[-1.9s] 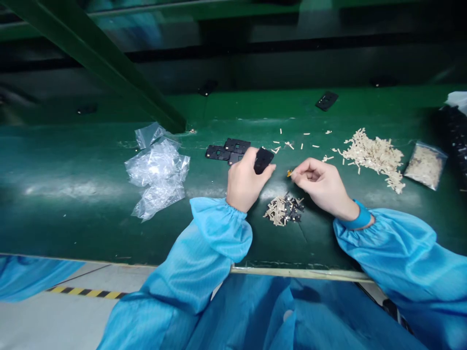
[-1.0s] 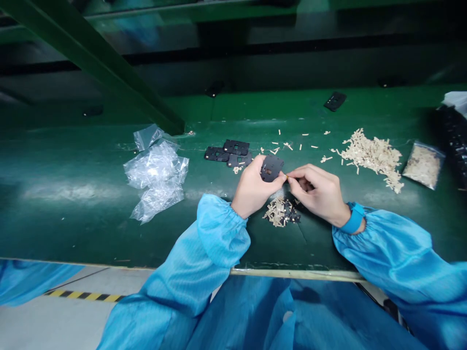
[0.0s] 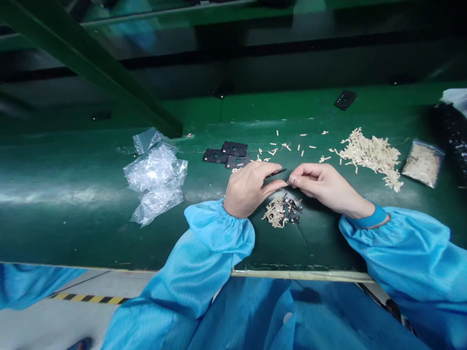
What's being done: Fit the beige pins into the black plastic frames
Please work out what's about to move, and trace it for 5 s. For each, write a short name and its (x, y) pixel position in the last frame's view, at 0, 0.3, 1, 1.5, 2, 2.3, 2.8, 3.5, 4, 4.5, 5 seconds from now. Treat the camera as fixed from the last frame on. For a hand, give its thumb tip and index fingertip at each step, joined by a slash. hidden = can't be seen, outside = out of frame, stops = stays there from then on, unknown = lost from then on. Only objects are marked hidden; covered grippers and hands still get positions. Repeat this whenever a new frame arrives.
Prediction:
left hand: (287, 186)/(278, 169) (289, 186)/(279, 172) (277, 168)/(276, 168) (279, 172)/(279, 167) (280, 172)/(279, 167) (280, 172)/(281, 167) (281, 171)/(280, 168) (278, 165)/(271, 165) (280, 171)/(276, 172) (281, 172)/(277, 172) (280, 168)/(277, 167)
right hand: (289, 178)/(292, 186) (291, 189)/(294, 193) (286, 187)/(293, 186) (288, 190)/(293, 189) (287, 189)/(293, 189) (288, 188)/(292, 188) (287, 187)/(293, 186) (289, 174)/(293, 179) (284, 185)/(291, 185) (286, 181)/(292, 185) (286, 179)/(292, 183)

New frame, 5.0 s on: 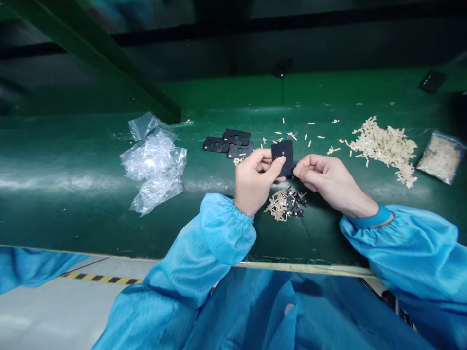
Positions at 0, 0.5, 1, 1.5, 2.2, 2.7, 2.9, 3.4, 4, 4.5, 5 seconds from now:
left hand: (286, 159)/(282, 158) (286, 159)/(281, 158) (288, 159)/(281, 160) (288, 159)/(281, 159) (285, 157)/(279, 160) (293, 161)/(284, 165) (292, 160)/(282, 158) (283, 155)/(268, 153) (286, 156)/(267, 158) (286, 158)/(270, 159) (290, 159)/(275, 165)
right hand: (291, 171)/(298, 176) (291, 170)/(298, 175) (294, 173)/(298, 177) (293, 171)/(298, 176) (298, 171)/(307, 181) (300, 173)/(301, 179) (303, 163)/(302, 172) (305, 161)/(306, 171) (303, 165)/(307, 173) (314, 155)/(310, 169) (305, 170)/(302, 176)

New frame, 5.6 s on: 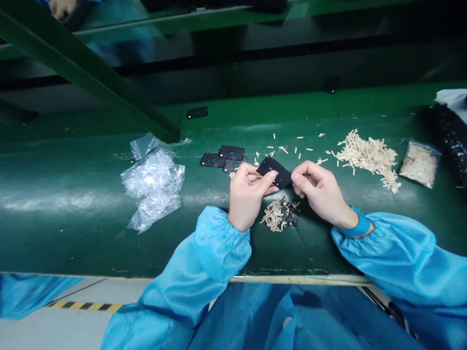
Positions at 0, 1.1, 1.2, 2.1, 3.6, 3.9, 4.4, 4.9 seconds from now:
black plastic frame: (274, 172) (269, 169) (269, 177) (348, 106) stops
black plastic frame: (197, 113) (197, 113) (197, 113) (223, 106) (261, 181) (261, 177) (262, 179) (265, 182)
left hand: (278, 172)/(262, 176) (274, 169)/(259, 174) (277, 169)/(263, 173) (219, 112)/(217, 114) (283, 182)/(276, 170) (280, 179)/(271, 171) (280, 180)/(273, 171) (277, 183)/(276, 172)
right hand: (290, 174)/(295, 181) (288, 177)/(287, 177) (284, 172)/(286, 174) (296, 156)/(292, 159) (285, 180)/(287, 177) (282, 183)/(284, 184) stops

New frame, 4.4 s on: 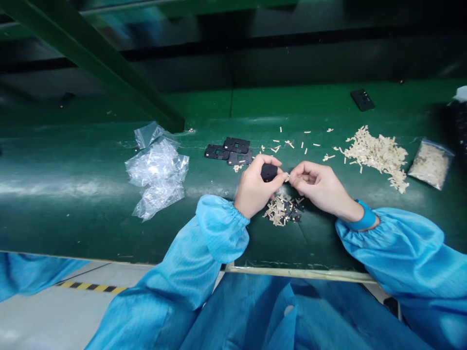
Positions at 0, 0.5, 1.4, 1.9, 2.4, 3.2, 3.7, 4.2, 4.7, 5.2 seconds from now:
small beige pin: (287, 177) (287, 176) (290, 174) (286, 177) (287, 177) (289, 191) (291, 188) (290, 177) (289, 179) hidden
left hand: (285, 175)/(278, 165) (282, 178)/(281, 167) (277, 174)/(275, 161) (286, 178)/(279, 165) (285, 178)/(280, 163) (291, 194)/(281, 165) (288, 184)/(277, 159) (273, 162)/(277, 156) (276, 177)/(273, 158) (278, 173)/(276, 167)
right hand: (287, 179)/(292, 181) (287, 180)/(291, 181) (293, 180)/(295, 179) (289, 181)/(293, 181) (291, 178)/(289, 182) (291, 190)/(292, 196) (293, 190)/(296, 193) (291, 180)/(297, 179) (291, 183)/(296, 182) (289, 185)/(293, 186)

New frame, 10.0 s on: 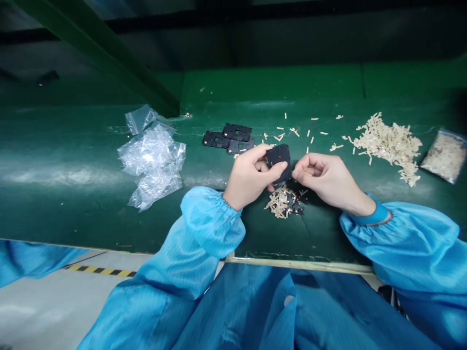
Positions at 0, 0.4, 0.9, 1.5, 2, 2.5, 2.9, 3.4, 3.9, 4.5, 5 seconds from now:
left hand: (285, 166)/(281, 159) (289, 164)/(282, 157) (297, 167)/(286, 160) (289, 154)/(281, 153) (285, 156)/(276, 156) (284, 155)/(278, 153) (287, 156)/(279, 156) (286, 159)/(268, 162) (283, 156)/(263, 163) (289, 169)/(274, 169) (288, 163)/(267, 165)
right hand: (289, 175)/(299, 177) (295, 174)/(302, 179) (298, 175)/(305, 180) (293, 176)/(298, 171) (293, 165)/(299, 173) (303, 165)/(298, 172) (292, 177)/(295, 175) (298, 165)/(301, 146) (298, 169)/(301, 157) (304, 162)/(303, 168) (302, 164)/(301, 160)

